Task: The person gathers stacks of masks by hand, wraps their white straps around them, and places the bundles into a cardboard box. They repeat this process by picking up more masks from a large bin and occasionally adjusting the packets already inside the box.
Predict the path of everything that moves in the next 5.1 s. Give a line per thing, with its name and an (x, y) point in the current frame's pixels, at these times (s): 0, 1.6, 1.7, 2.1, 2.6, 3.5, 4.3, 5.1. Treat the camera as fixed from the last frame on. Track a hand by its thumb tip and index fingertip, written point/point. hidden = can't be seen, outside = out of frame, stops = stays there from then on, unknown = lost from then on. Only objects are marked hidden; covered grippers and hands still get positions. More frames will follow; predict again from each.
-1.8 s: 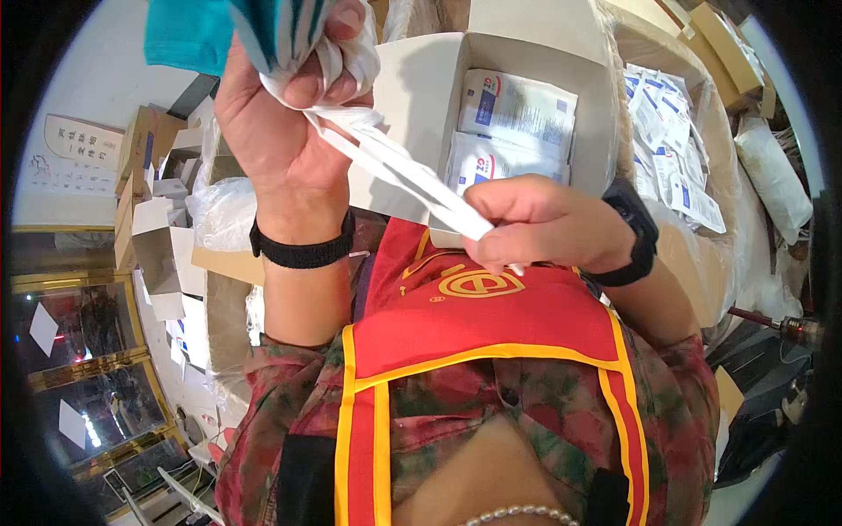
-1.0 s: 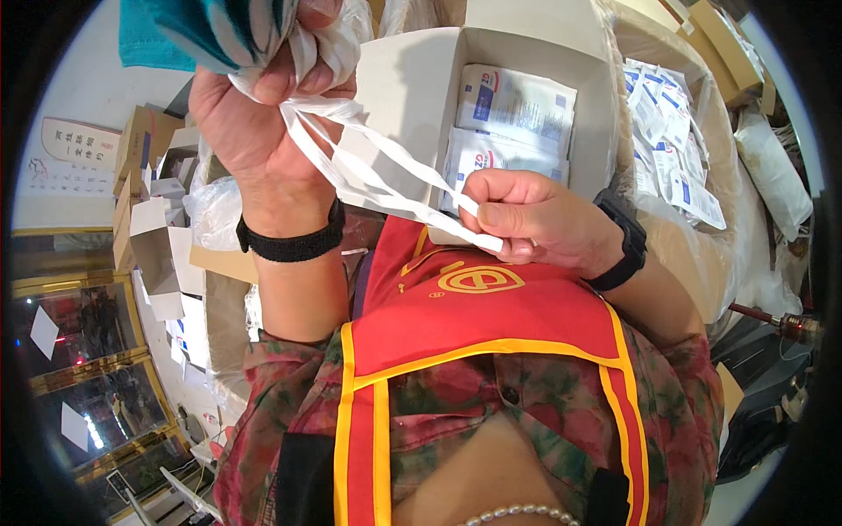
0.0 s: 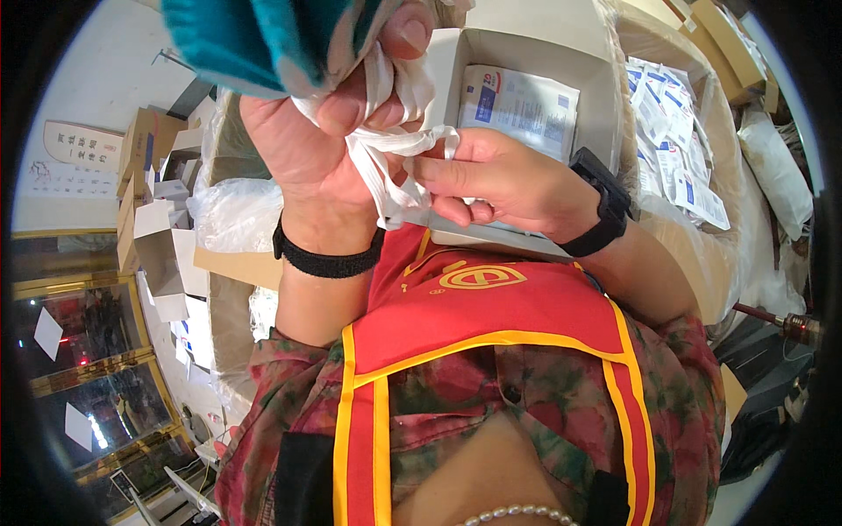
stack of teal masks with white straps: (276, 46) (351, 205) (425, 256) (367, 203) (291, 148) (407, 157) (500, 193) (488, 143)
left hand: (269, 15)/outside (308, 165)/(350, 93) (391, 230)/(420, 141) (337, 211)/(326, 154) (259, 159)/(252, 128) (391, 156)/(398, 129) (481, 187)/(481, 134) (467, 144)/(456, 127)
right hand: (418, 177)/(408, 200) (516, 184)/(530, 223) (518, 192)/(535, 228) (582, 274)/(587, 303) (650, 329)/(647, 344) (622, 312)/(618, 308) (562, 215)/(549, 146) (580, 196)/(568, 150)

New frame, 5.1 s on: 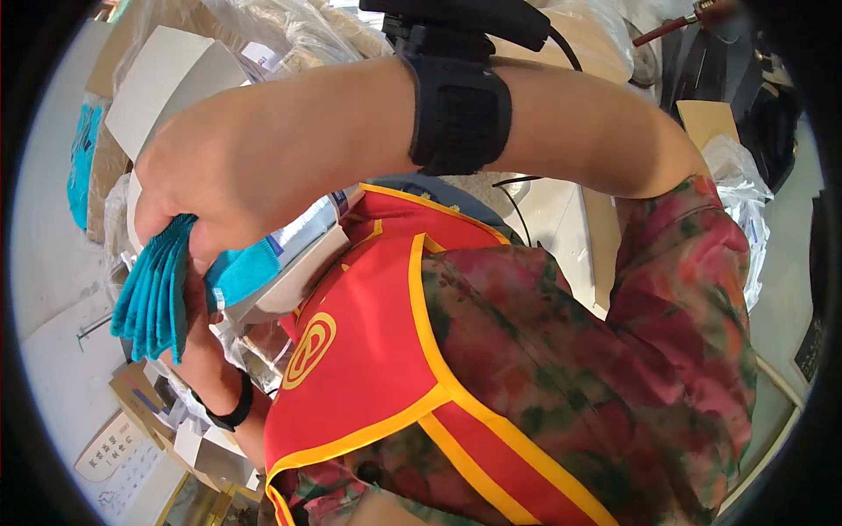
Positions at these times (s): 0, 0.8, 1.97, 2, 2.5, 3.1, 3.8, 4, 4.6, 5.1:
stack of teal masks with white straps: (168, 292) (167, 300) (165, 238) (161, 234) (154, 245) (147, 247) (139, 253) (137, 252) (136, 232) (135, 240)
left hand: (190, 273)/(180, 266) (183, 283)/(170, 274) (183, 248)/(169, 230) (183, 249)/(168, 227) (180, 250)/(161, 232) (168, 252)/(161, 242) (152, 252)/(146, 248) (160, 249)/(152, 242) (155, 241)/(145, 231) (157, 244)/(145, 233)
right hand: (203, 273)/(177, 246) (198, 285)/(178, 259) (206, 217)/(178, 203) (204, 212)/(178, 198) (199, 226)/(172, 215) (188, 238)/(163, 218) (173, 247)/(153, 225) (183, 250)/(163, 222) (179, 230)/(159, 206) (173, 232)/(155, 210)

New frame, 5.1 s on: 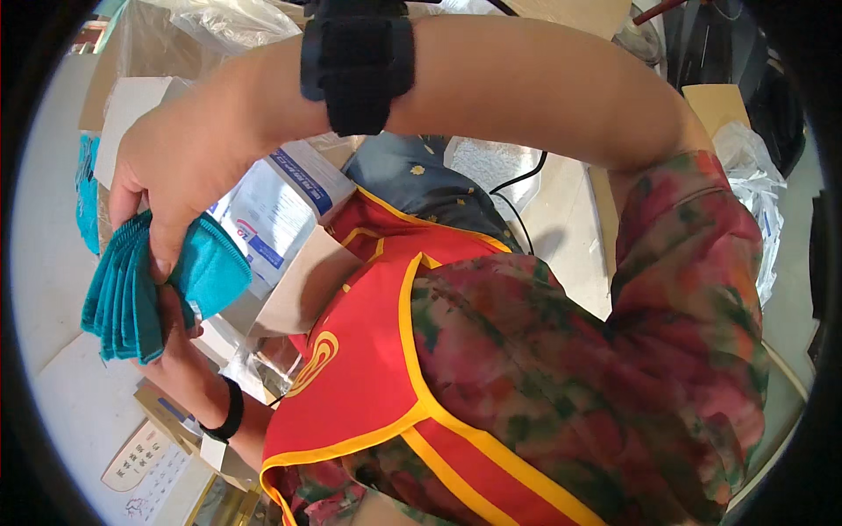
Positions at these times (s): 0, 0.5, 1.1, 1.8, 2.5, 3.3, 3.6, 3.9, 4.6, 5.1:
stack of teal masks with white straps: (138, 289) (137, 293) (138, 303) (139, 307) (143, 291) (143, 289) (146, 290) stops
right hand: (166, 288)/(151, 264) (162, 295)/(147, 272) (162, 307)/(144, 283) (167, 313)/(147, 283) (180, 290)/(160, 264) (180, 290)/(163, 261) (188, 296)/(166, 264) (191, 302)/(167, 271) (179, 304)/(158, 278) (177, 302)/(164, 270)

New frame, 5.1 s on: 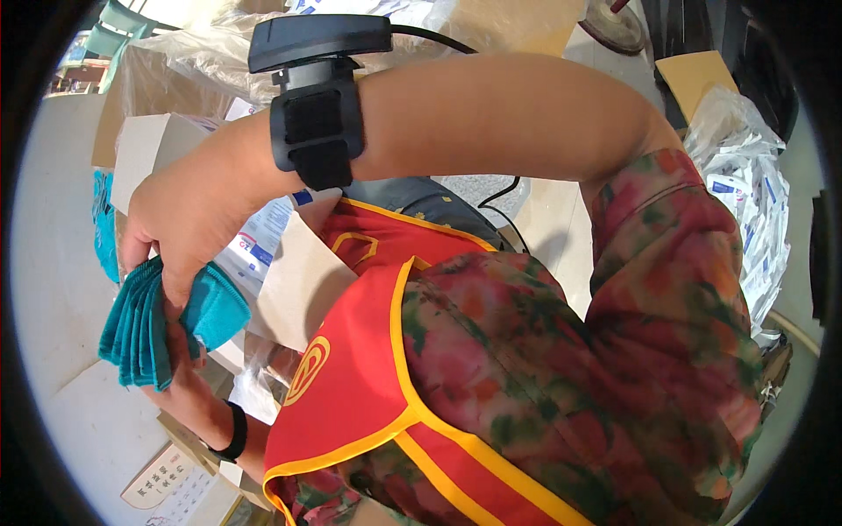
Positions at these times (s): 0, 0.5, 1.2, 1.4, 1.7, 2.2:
stack of teal masks with white straps: (151, 322) (141, 310) (133, 298) (147, 291) (146, 302) (165, 322)
left hand: (166, 320)/(153, 308) (175, 306)/(152, 283) (178, 334)/(122, 323) (189, 328)/(139, 315) (174, 336)/(135, 334) (181, 363)/(151, 358)
right hand: (176, 325)/(164, 297) (118, 306)/(98, 298) (108, 297)/(101, 274) (125, 289)/(117, 273) (121, 299)/(128, 286) (139, 279)/(142, 269)

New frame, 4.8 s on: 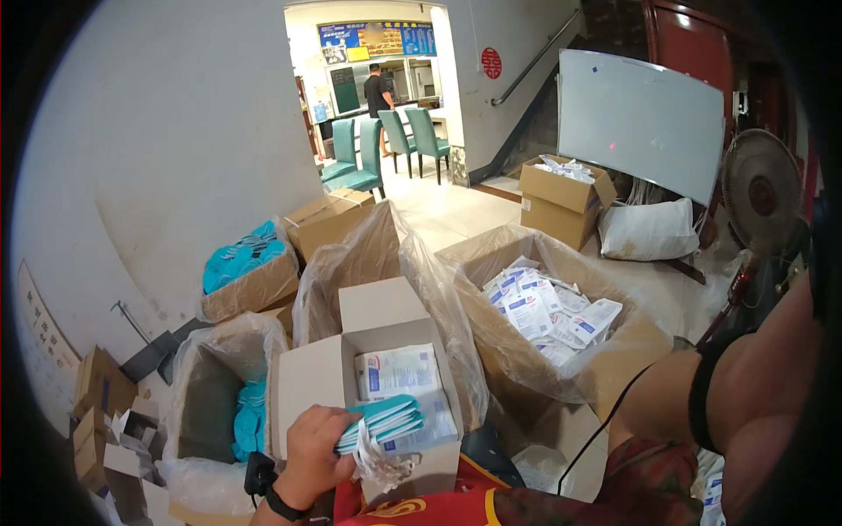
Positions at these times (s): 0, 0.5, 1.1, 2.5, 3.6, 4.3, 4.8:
stack of teal masks with white straps: (382, 423) (380, 423) (367, 395) (388, 445) (380, 456) (388, 482) (343, 396)
left hand: (356, 442)/(357, 418) (359, 441)/(358, 418) (343, 415)/(343, 395) (392, 474)/(386, 454) (379, 468)/(370, 452) (383, 501)/(377, 478) (328, 430)/(322, 412)

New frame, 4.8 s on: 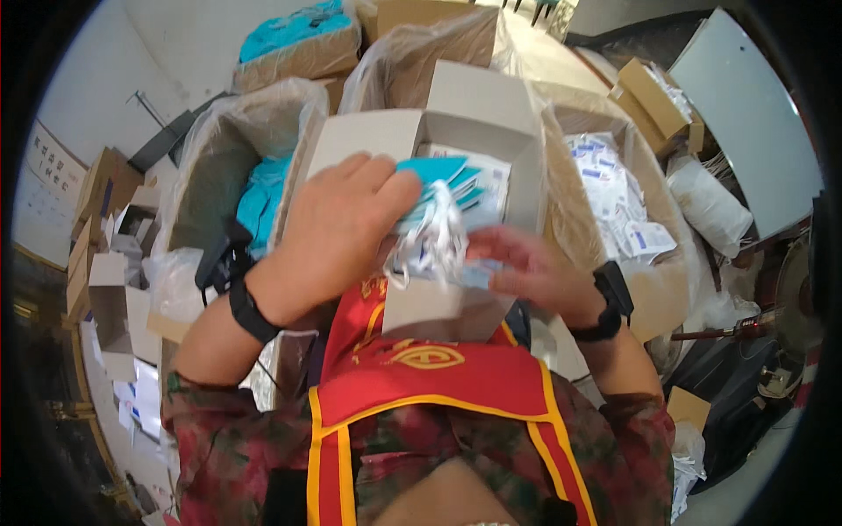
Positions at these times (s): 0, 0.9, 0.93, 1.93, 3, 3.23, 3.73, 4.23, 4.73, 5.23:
stack of teal masks with white straps: (428, 191) (440, 213) (437, 211) (441, 295) (386, 321) (419, 235) (442, 199) (447, 322) (327, 235) (423, 174)
left hand: (384, 234)/(392, 205) (400, 241)/(412, 213) (398, 241)/(410, 213) (425, 314)/(446, 282) (338, 360)/(342, 346) (378, 273)/(391, 256) (403, 239)/(420, 210) (404, 362)/(412, 349) (294, 291)/(301, 274) (389, 222)/(402, 206)
right hand: (484, 285)/(463, 256) (456, 265)/(441, 260) (460, 264)/(445, 259) (493, 296)/(488, 282) (567, 381)/(572, 377) (519, 267)/(499, 267) (496, 310)/(461, 323) (514, 360)/(509, 348) (570, 303)/(556, 300) (466, 233)/(449, 238)

